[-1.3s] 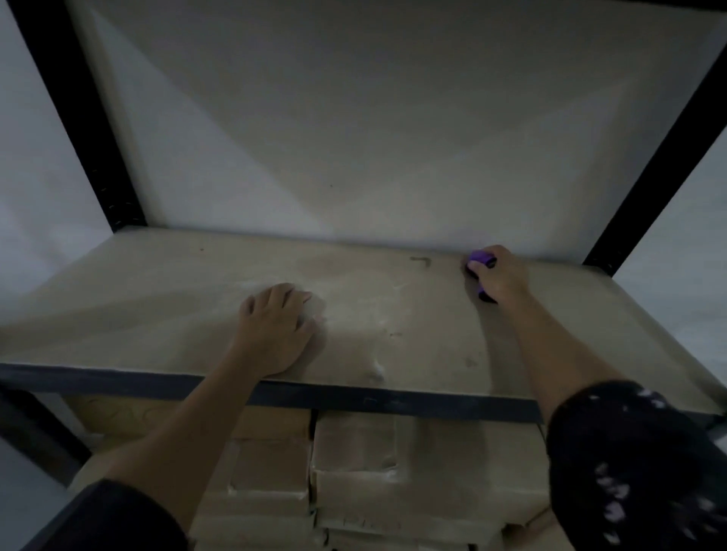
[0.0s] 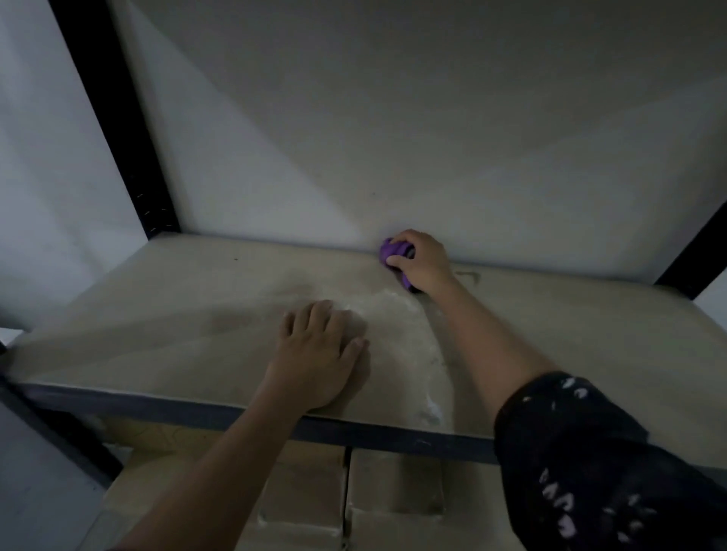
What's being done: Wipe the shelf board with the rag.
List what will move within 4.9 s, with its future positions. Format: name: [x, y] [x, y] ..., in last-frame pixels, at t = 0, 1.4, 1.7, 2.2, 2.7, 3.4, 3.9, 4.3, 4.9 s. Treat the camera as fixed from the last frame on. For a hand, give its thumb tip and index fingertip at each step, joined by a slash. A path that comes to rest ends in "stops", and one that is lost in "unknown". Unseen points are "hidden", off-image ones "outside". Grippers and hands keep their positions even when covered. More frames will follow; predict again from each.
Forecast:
purple rag with dark trim: [399, 258] [461, 270] [440, 305] [492, 293] [483, 314] [468, 337] [458, 358] [480, 363] [410, 385]
left hand: [359, 341]/[345, 320] [357, 342]/[345, 315] [355, 342]/[347, 308] [356, 339]/[349, 310] [353, 336]/[348, 309] [295, 368]/[297, 339] [293, 368]/[296, 337] [297, 361]/[300, 333] [291, 361]/[295, 331]
right hand: [387, 262]/[392, 247] [446, 273]/[448, 255] [432, 306]/[426, 284] [477, 295]/[483, 275] [473, 313]/[481, 293] [457, 351]/[462, 325] [449, 369]/[453, 343] [467, 369]/[478, 346] [398, 392]/[407, 366]

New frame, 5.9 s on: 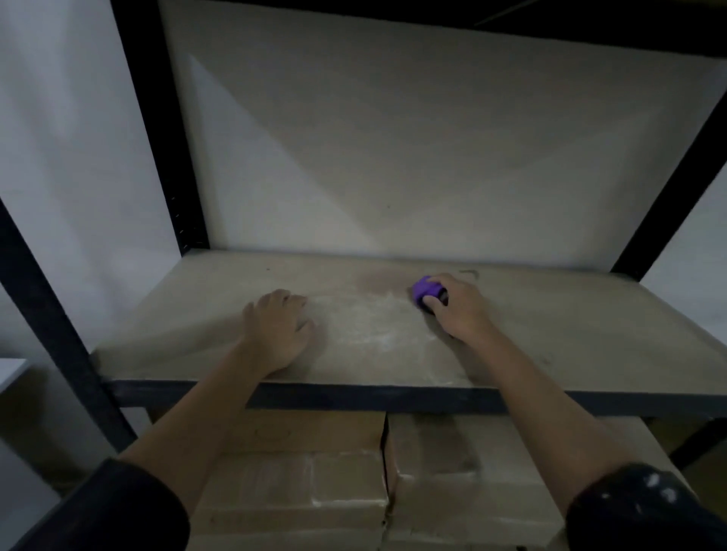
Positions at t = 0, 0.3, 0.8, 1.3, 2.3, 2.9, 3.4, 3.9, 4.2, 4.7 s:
purple rag with dark trim: [429, 294] [464, 267] [401, 257] [366, 257] [346, 278] [367, 282] [358, 280] [382, 286] [340, 253] [264, 268]
left hand: [313, 318]/[304, 300] [316, 320]/[303, 303] [319, 318]/[304, 303] [318, 319]/[301, 307] [313, 322]/[298, 312] [315, 320]/[303, 302] [316, 318]/[306, 300] [384, 282]/[384, 269] [342, 252]/[327, 247] [256, 269]/[253, 252]
right hand: [426, 299]/[429, 284] [462, 265]/[474, 260] [400, 256]/[405, 248] [364, 256]/[366, 245] [345, 283]/[338, 268] [363, 285]/[355, 270] [353, 277]/[350, 262] [422, 281]/[415, 281] [416, 284]/[413, 276] [404, 285]/[404, 271]

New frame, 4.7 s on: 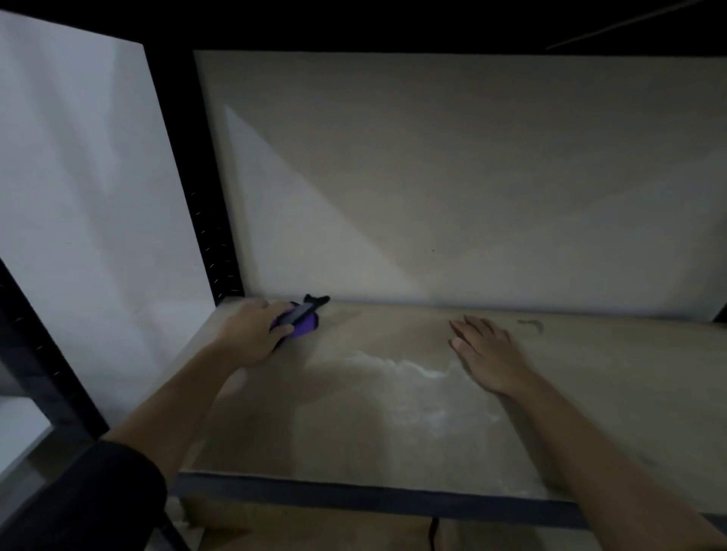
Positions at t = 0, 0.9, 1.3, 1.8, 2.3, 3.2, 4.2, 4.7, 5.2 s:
purple rag with dark trim: [298, 320] [291, 311] [296, 305] [327, 321] [354, 330] [300, 314] [232, 337] [222, 356] [215, 381]
left hand: [289, 322]/[287, 301] [282, 312]/[294, 299] [291, 309]/[289, 301] [322, 323]/[323, 313] [350, 332]/[352, 322] [299, 318]/[291, 317] [232, 348]/[215, 340] [224, 360]/[203, 357] [218, 386]/[188, 387]
right hand: [453, 340]/[452, 321] [453, 340]/[453, 320] [453, 341]/[452, 321] [453, 341]/[452, 320] [452, 339]/[452, 320] [453, 339]/[452, 321] [453, 340]/[452, 323] [481, 356]/[478, 341] [535, 397]/[527, 366]

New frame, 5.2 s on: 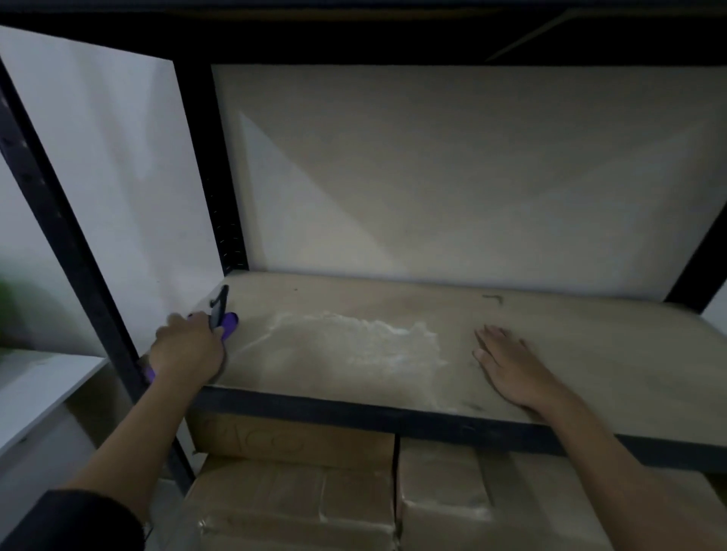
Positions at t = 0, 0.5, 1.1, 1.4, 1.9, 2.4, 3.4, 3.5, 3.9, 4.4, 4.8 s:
purple rag with dark trim: [217, 324] [208, 330] [243, 344] [207, 335] [234, 347] [292, 354] [224, 310] [220, 318] [251, 310] [285, 312] [303, 306]
left hand: [219, 326]/[196, 328] [211, 335]/[187, 334] [243, 347]/[231, 342] [206, 335]/[181, 335] [233, 344]/[214, 341] [293, 356]/[277, 347] [221, 313]/[205, 307] [222, 321]/[203, 323] [247, 297]/[244, 305] [283, 298]/[278, 311] [302, 307]/[291, 314]
right hand: [478, 349]/[478, 328] [486, 365]/[480, 344] [486, 366]/[481, 344] [485, 367]/[479, 345] [486, 366]/[479, 344] [487, 367]/[478, 345] [478, 359]/[474, 342] [478, 359]/[474, 340] [476, 359]/[473, 338] [477, 351]/[473, 333] [474, 349]/[472, 330]

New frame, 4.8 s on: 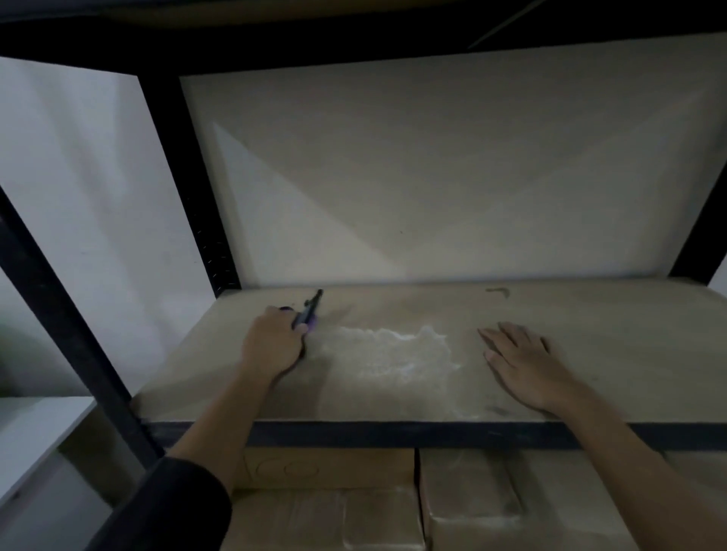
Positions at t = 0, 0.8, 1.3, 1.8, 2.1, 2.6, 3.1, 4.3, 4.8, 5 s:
purple rag with dark trim: [302, 322] [308, 296] [294, 308] [271, 326] [312, 356] [313, 354] [334, 360] [336, 338] [335, 323] [377, 341]
left hand: [301, 323]/[290, 331] [304, 292]/[298, 297] [292, 302]/[286, 310] [271, 318]/[268, 326] [314, 356]/[307, 356] [317, 361]/[300, 351] [341, 365]/[319, 361] [342, 343]/[324, 340] [339, 327]/[323, 326] [375, 334]/[369, 344]
right hand: [487, 348]/[481, 327] [485, 348]/[479, 327] [485, 349]/[480, 328] [486, 349]/[480, 328] [486, 349]/[480, 330] [518, 362]/[504, 340] [522, 362]/[505, 342] [513, 349]/[499, 329] stops

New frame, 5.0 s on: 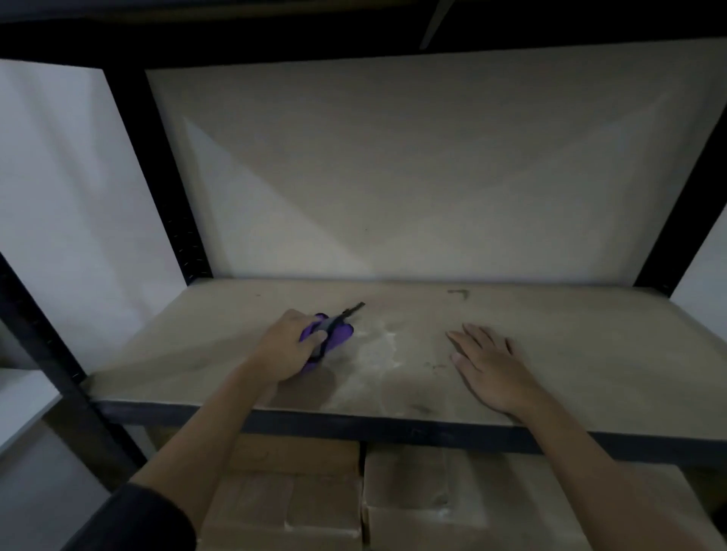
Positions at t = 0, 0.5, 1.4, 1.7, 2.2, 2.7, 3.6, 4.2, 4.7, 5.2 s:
purple rag with dark trim: [326, 335] [346, 334] [372, 301] [385, 309] [389, 325] [406, 348] [313, 334] [337, 356] [303, 370] [318, 384]
left hand: [323, 329]/[319, 338] [343, 331]/[333, 342] [367, 305]/[367, 300] [380, 305]/[380, 302] [385, 320]/[390, 313] [402, 341]/[403, 339] [311, 334]/[311, 331] [335, 354]/[339, 363] [301, 370]/[292, 363] [316, 388]/[306, 381]
right hand: [454, 350]/[448, 330] [456, 351]/[449, 329] [455, 348]/[448, 327] [453, 349]/[446, 327] [463, 353]/[459, 332] [473, 370]/[467, 347] [473, 370]/[465, 347] [474, 371]/[466, 347] [514, 379]/[504, 355] [515, 380]/[504, 357]

